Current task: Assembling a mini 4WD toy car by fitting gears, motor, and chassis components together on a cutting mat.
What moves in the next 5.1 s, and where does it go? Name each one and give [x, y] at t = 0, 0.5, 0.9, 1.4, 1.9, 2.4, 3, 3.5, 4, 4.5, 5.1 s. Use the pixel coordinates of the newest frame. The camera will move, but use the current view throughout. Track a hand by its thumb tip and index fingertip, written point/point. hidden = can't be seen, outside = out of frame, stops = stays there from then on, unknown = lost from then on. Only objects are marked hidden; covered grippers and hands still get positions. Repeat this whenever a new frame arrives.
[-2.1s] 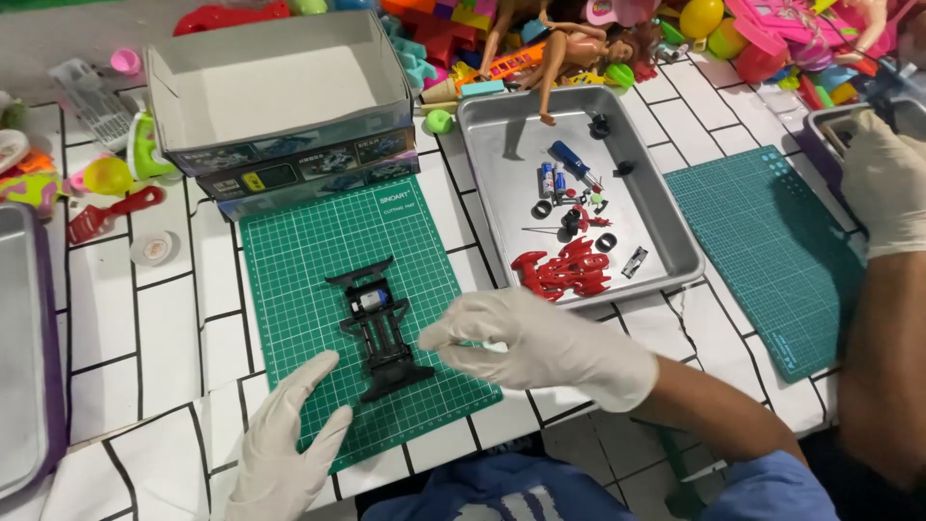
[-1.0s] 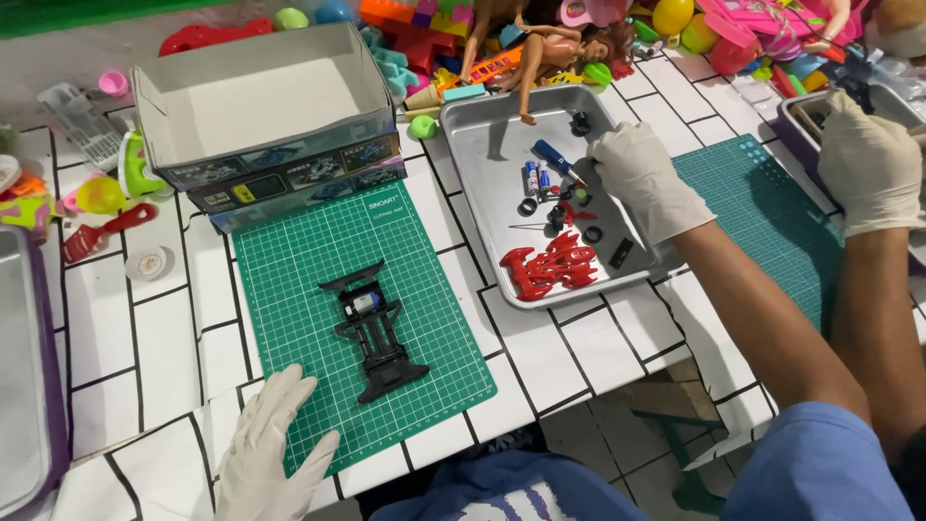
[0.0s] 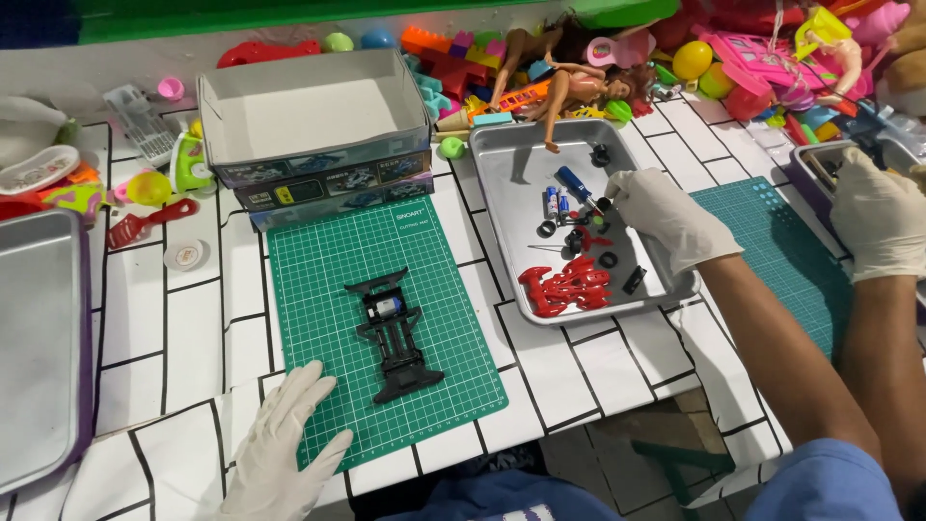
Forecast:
small black and metal bracket: [575, 222] [575, 222] [582, 219] [577, 220] [597, 221] [593, 222] [589, 212] [575, 219] [562, 226] stops
right hand: [633, 195]/[609, 202] [589, 193]/[619, 203] [603, 216]/[588, 217] [584, 227]/[573, 218] [599, 231]/[593, 220] [596, 228]/[587, 219] [610, 207]/[593, 200] [595, 230]/[590, 228] [602, 238]/[594, 244] [588, 251]/[574, 243] [608, 215]/[611, 216]

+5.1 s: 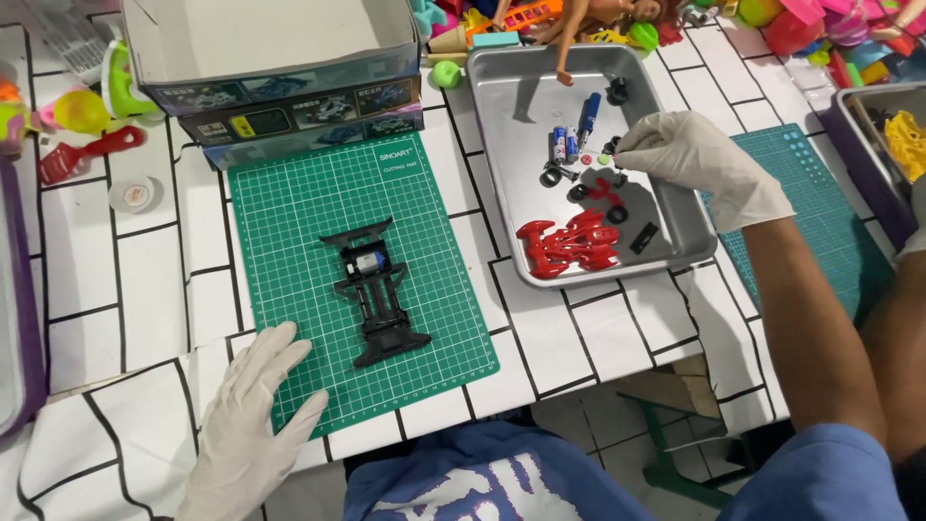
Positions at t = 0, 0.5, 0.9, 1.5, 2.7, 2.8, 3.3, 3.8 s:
left hand: [323, 397]/[310, 340] [324, 396]/[314, 340] [299, 329]/[297, 284] [216, 166]/[275, 175] [191, 165]/[263, 195] stops
right hand: [617, 159]/[620, 160] [608, 159]/[600, 151] [622, 139]/[611, 151] [562, 147]/[561, 152] [616, 138]/[586, 136] [620, 128]/[598, 125] [609, 144]/[586, 150] [606, 145]/[586, 142]

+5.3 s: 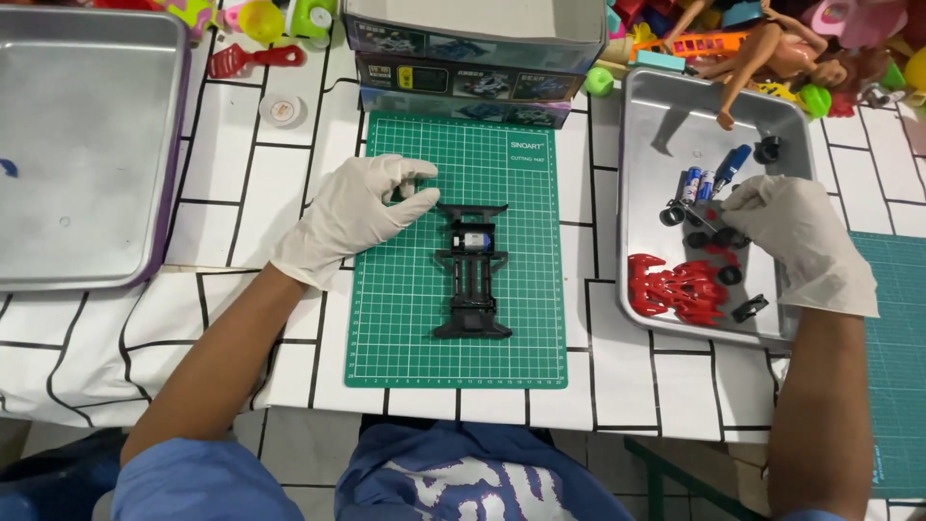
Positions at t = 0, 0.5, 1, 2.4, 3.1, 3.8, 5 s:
right hand: [733, 220]/[728, 215] [783, 209]/[744, 202] [751, 214]/[733, 206] [726, 210]/[723, 192] [726, 206]/[725, 194] [728, 209]/[725, 190] [762, 213]/[726, 206]

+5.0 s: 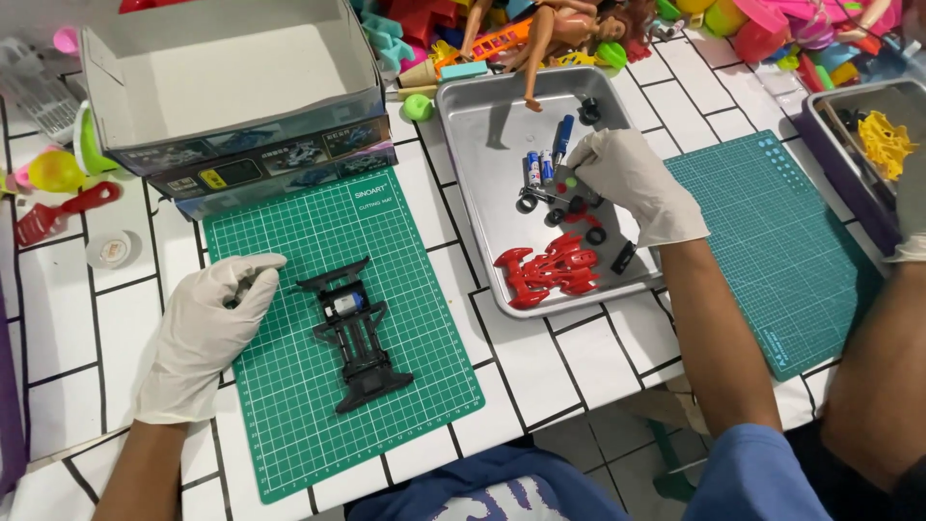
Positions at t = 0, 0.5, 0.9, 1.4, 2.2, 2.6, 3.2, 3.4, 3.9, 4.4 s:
right hand: [597, 172]/[568, 176] [595, 163]/[569, 166] [590, 175]/[564, 162] [596, 169]/[569, 163] [584, 165]/[565, 163] [601, 163]/[567, 151] [599, 165]/[563, 148] [598, 156]/[547, 134] [587, 140]/[563, 134] [594, 183]/[585, 176]

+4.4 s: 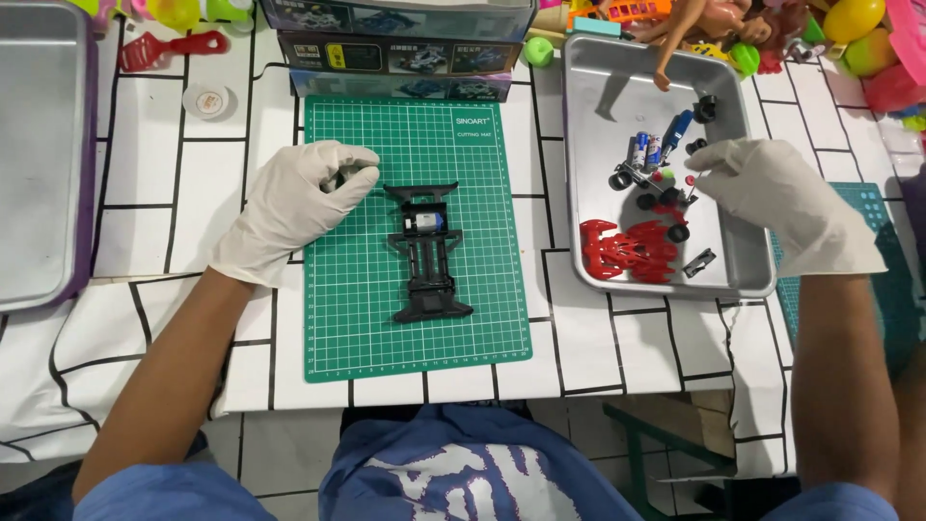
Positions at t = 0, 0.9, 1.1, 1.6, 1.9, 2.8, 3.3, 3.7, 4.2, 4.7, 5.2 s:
blue and white AA battery: [653, 152] [654, 158] [638, 155] [588, 148] [556, 161] [442, 267] [441, 268] [442, 271] [440, 255] stops
blue and white AA battery: [638, 149] [638, 149] [638, 149] [638, 149] [638, 149] [638, 149] [638, 149] [638, 149] [649, 141] [657, 134] [647, 125]
left hand: [373, 171]/[377, 163] [376, 173]/[373, 160] [384, 236]/[378, 128] [404, 313]/[402, 165] [416, 291]/[410, 183] [417, 275]/[414, 186] [417, 277]/[412, 187] [421, 278]/[417, 195] [417, 274]/[412, 178] [417, 274]/[414, 184] [413, 273]/[411, 186]
right hand: [703, 178]/[691, 170] [646, 166]/[657, 141] [681, 123]/[687, 105] [596, 121]/[602, 114] [560, 151]/[567, 132] [444, 255]/[446, 245] [450, 269]/[435, 239] [449, 263]/[440, 237] [614, 146]/[611, 120] [651, 144]/[659, 138] [648, 130]/[643, 116]

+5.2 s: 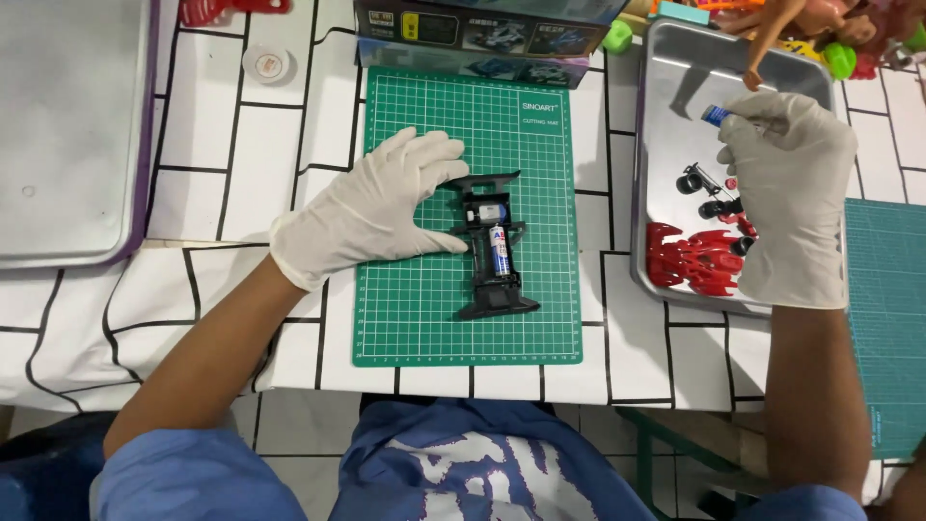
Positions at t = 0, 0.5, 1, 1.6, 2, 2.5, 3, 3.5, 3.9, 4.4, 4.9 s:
black toy car chassis: [489, 246] [488, 248] [500, 224] [489, 235] [489, 267] [500, 272] [502, 280] stops
blue and white AA battery: [728, 120] [767, 123] [766, 136] [696, 157] [655, 199] [597, 223] [524, 251] [513, 265] stops
left hand: [462, 257]/[468, 166] [458, 260]/[460, 172] [470, 285]/[400, 233] [462, 288]/[435, 220] [488, 284]/[415, 290] [493, 364]/[514, 182] [485, 378]/[521, 200] [497, 358]/[520, 205] [500, 357]/[518, 203] [493, 368]/[522, 207] [510, 267]/[481, 253]
right hand: [731, 127]/[728, 110] [782, 106]/[767, 123] [762, 132]/[788, 101] [696, 167]/[723, 148] [670, 186]/[690, 170] [613, 205]/[622, 196] [535, 234]/[543, 229] [523, 250]/[534, 255] [520, 261]/[525, 255] [544, 243]/[547, 231] [540, 251]/[550, 204]

